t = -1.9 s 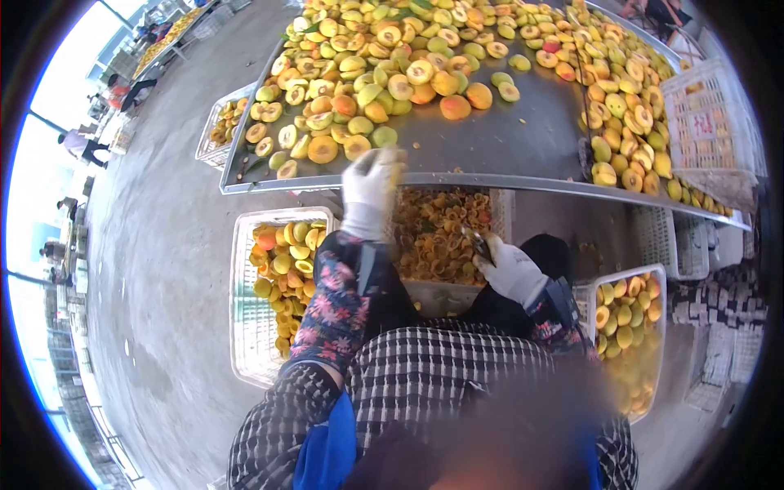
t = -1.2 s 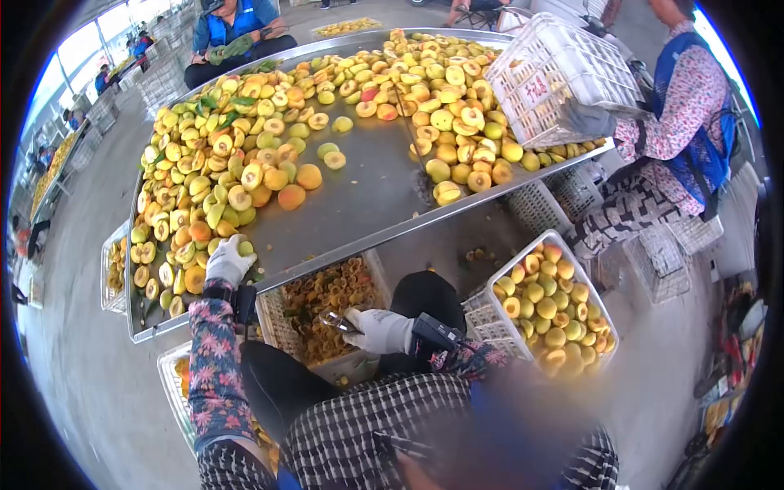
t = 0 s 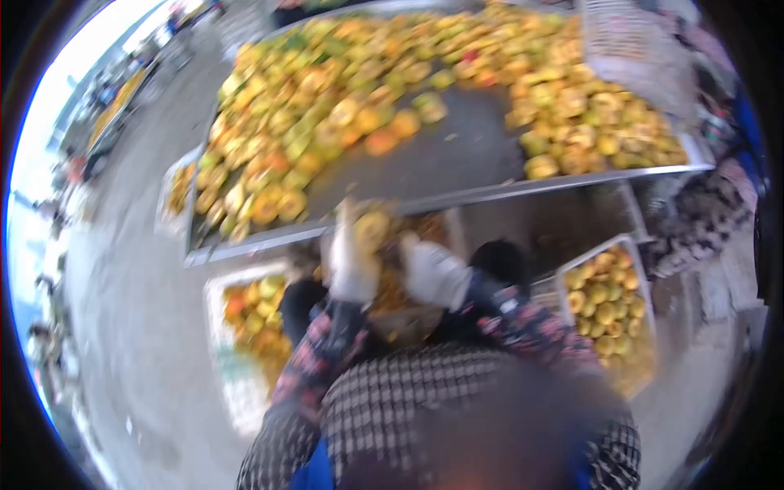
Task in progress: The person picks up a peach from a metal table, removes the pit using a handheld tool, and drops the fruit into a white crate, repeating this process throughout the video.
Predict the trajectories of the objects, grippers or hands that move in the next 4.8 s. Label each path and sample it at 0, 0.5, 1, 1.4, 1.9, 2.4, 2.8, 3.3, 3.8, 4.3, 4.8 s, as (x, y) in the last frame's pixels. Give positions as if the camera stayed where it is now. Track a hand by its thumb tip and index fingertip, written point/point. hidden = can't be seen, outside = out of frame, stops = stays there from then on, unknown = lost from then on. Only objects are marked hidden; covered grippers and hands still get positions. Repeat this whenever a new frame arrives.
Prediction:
metal pitting tool: (402, 245) (395, 252) (387, 261) (381, 260) (385, 257) (387, 260) (390, 263) (390, 253) (403, 241) (418, 259) (407, 261)
green-yellow peach half: (372, 229) (381, 237) (380, 239) (381, 241) (382, 242) (392, 248) (391, 247) (381, 245) (363, 233) hidden hidden
left hand: (346, 202)/(372, 209) (355, 202)/(375, 215) (353, 207)/(373, 220) (359, 208)/(377, 226) (357, 207)/(372, 226) (371, 208)/(381, 231) (358, 208)/(381, 223) (364, 204)/(387, 221) (339, 200)/(366, 205) (258, 238)/(249, 232) (304, 195)/(288, 190)
right hand: (391, 265)/(399, 249) (393, 274)/(392, 241) (384, 275)/(386, 253) (386, 279)/(385, 258) (388, 278)/(386, 259) (381, 282)/(382, 275) (390, 280)/(394, 270) (389, 267)/(380, 275) (401, 256)/(403, 256) (420, 271)/(415, 244) (415, 275)/(408, 242)

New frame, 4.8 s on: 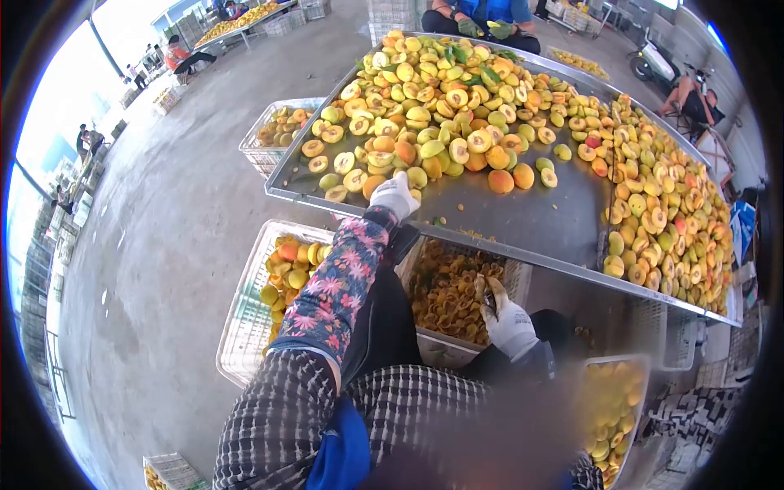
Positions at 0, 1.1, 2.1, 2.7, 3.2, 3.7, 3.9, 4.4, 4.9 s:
metal pitting tool: (486, 294) (482, 278) (497, 310) (477, 312) (509, 245) (498, 261) (486, 270) (481, 277) (499, 270)
yellow peach half: (413, 196) (479, 258) (463, 239) hidden hidden hidden hidden hidden hidden
yellow-orange peach half: (403, 179) (403, 179) (403, 179) (442, 205) (489, 240) (474, 255) (481, 257) (476, 262) (483, 255)
left hand: (419, 193)/(405, 181) (471, 219)/(486, 242) (462, 213)/(467, 226) (416, 187)/(409, 165) (482, 259)/(490, 203) (455, 223)/(470, 236) (461, 224)/(477, 236) (461, 228)/(480, 240) (475, 232)/(492, 235)
right hand: (487, 308)/(495, 278) (474, 291)/(485, 276) (493, 320)/(501, 310) (478, 326)/(487, 320) (490, 269)/(497, 250) (490, 279)/(500, 269) (481, 280)/(493, 274) (475, 287)/(487, 275) (493, 282)/(502, 273)

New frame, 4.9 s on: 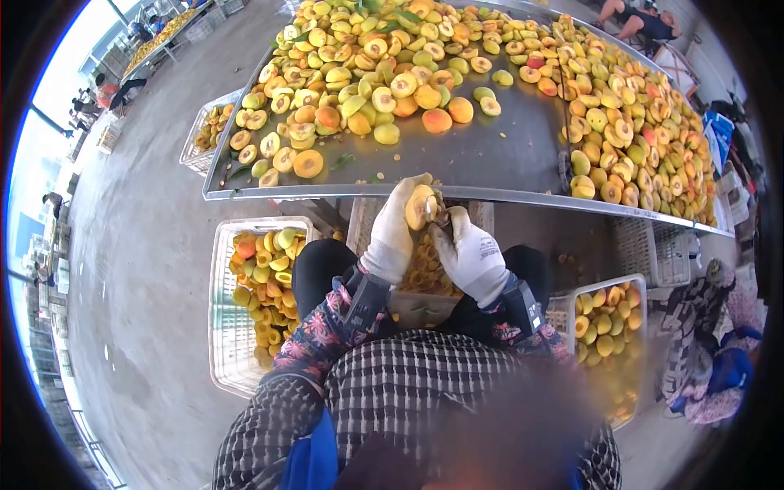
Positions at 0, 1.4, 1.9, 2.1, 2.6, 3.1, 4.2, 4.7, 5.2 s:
metal pitting tool: (441, 218) hidden (423, 233) (411, 233) (421, 254) (415, 267) (428, 276) (420, 274) (419, 273)
yellow-orange peach half: (420, 206) (434, 200) (413, 213) (381, 207) (245, 243) hidden hidden hidden hidden
small yellow peach piece: hidden hidden hidden (409, 219) (411, 243) (406, 262) (420, 269) (412, 268) (411, 268)
left hand: (404, 182)/(426, 181) (437, 193)/(441, 197) (415, 191)/(429, 204) (364, 173)/(384, 184) (239, 235)/(249, 218) (282, 342)/(281, 335) (284, 320)/(285, 314) (288, 244)/(273, 232) (264, 341)/(254, 330)
right hand: (437, 233)/(446, 220) (427, 240)/(435, 225) (415, 246)/(412, 233) (407, 252)/(412, 241) (417, 263)/(415, 246) (412, 276)/(412, 272) (433, 293)/(423, 284) (424, 290)/(416, 284) (426, 294)/(414, 285)

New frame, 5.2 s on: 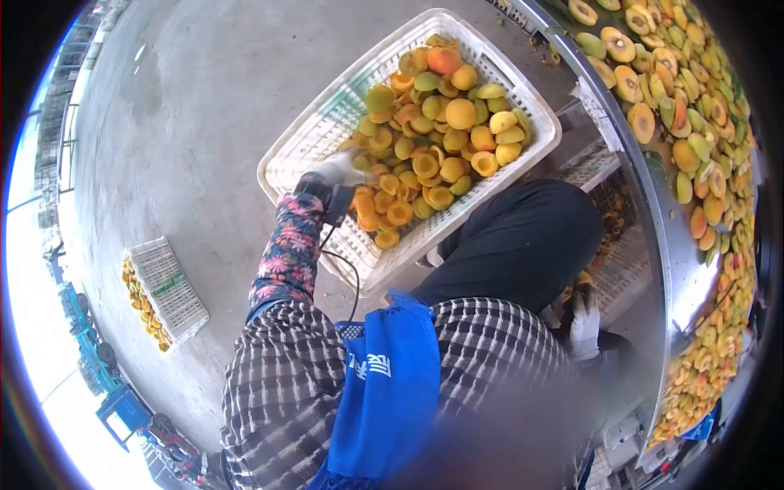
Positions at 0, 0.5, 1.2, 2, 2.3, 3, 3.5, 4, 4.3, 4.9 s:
metal pitting tool: (584, 292) hidden hidden hidden hidden (624, 308) (641, 331) (654, 326) (671, 344) (723, 269)
small yellow peach piece: (583, 279) (600, 288) hidden hidden hidden (636, 304) (651, 320) (650, 316) (639, 315) hidden
left hand: (372, 174)/(364, 146) (421, 135)/(417, 119) (622, 333)/(648, 315) (632, 348)/(637, 323) (635, 320)/(633, 304) (642, 316)/(645, 306) (649, 328)/(657, 311) (650, 321)/(657, 302) (661, 293)/(671, 270) (658, 58)/(633, 28)
right hand: (570, 311)/(571, 293) (603, 299)/(593, 290) (635, 291)/(618, 276) (616, 314)/(607, 298) (615, 320)/(613, 304) (612, 320)/(610, 308) (640, 340)/(629, 334) (648, 340)/(640, 328) (661, 354)/(662, 340) (718, 266)/(718, 265)

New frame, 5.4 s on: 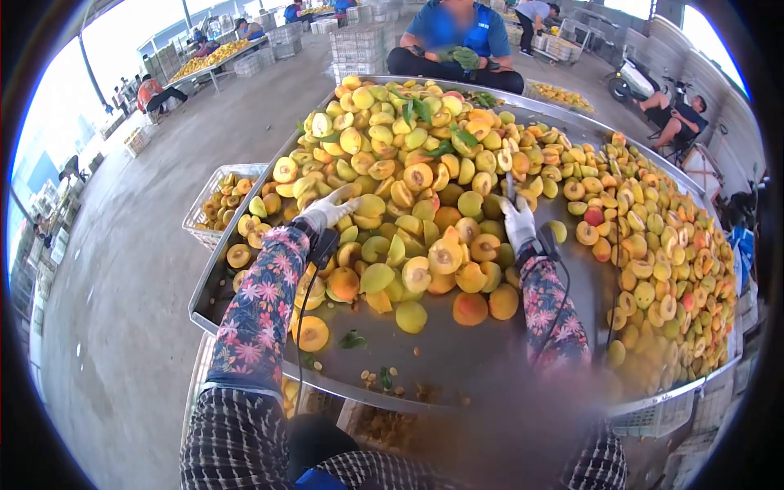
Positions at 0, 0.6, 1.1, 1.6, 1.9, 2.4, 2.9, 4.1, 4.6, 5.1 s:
metal pitting tool: (511, 191) (509, 224) (585, 182) (487, 169) (458, 207) (502, 298) (498, 437) (445, 485) (448, 483) (448, 464)
heap of peach halves: (419, 251) (415, 326) (401, 336) (410, 302) (417, 310) (399, 312) stops
large orange peach half: hidden hidden hidden hidden hidden (365, 288) (448, 462) (443, 468) (447, 455) (439, 453)
left hand: (360, 200)/(346, 188) (376, 254)/(383, 237) (301, 186)/(298, 173) (384, 195)/(380, 179) (407, 245)/(405, 216) (351, 251)/(375, 238) (414, 440)/(458, 424) (450, 450)/(455, 447) (432, 432)/(449, 429) (419, 434)/(438, 425)
right hand: (501, 201)/(502, 195) (512, 240)/(511, 226) (578, 189)/(582, 186) (484, 177)/(485, 170) (461, 221)/(460, 211) (485, 338)/(484, 307) (475, 460)/(470, 439) outside/(446, 477) (458, 485)/outside (449, 485)/(446, 474)

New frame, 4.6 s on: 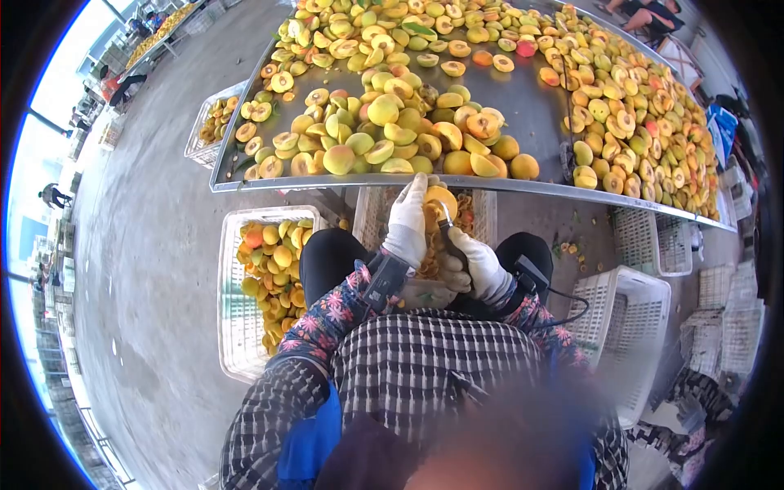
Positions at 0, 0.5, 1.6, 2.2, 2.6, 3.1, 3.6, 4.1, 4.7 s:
metal pitting tool: (447, 229) (443, 218) (410, 193) (440, 177) (431, 186) (420, 196) (420, 203) (420, 221) (428, 219)
yellow peach half: hidden hidden (392, 184) (406, 192) (398, 189) (387, 185) (397, 186) (404, 190) (416, 197)
left hand: (419, 176)/(434, 179) (407, 172)/(423, 172) (358, 157)/(392, 152) (387, 189)/(412, 161) (402, 173)/(418, 168) (365, 165)/(389, 159) (369, 165)/(392, 155) (375, 169)/(398, 167) (412, 165)/(426, 180)
right hand: (456, 230)/(441, 246) (450, 238)/(446, 235) (418, 221)/(423, 206) (431, 206)/(437, 190) (426, 204)/(431, 184) (424, 220)/(426, 203) (415, 218)/(420, 201) (412, 237)/(419, 210) (424, 231)/(423, 221)

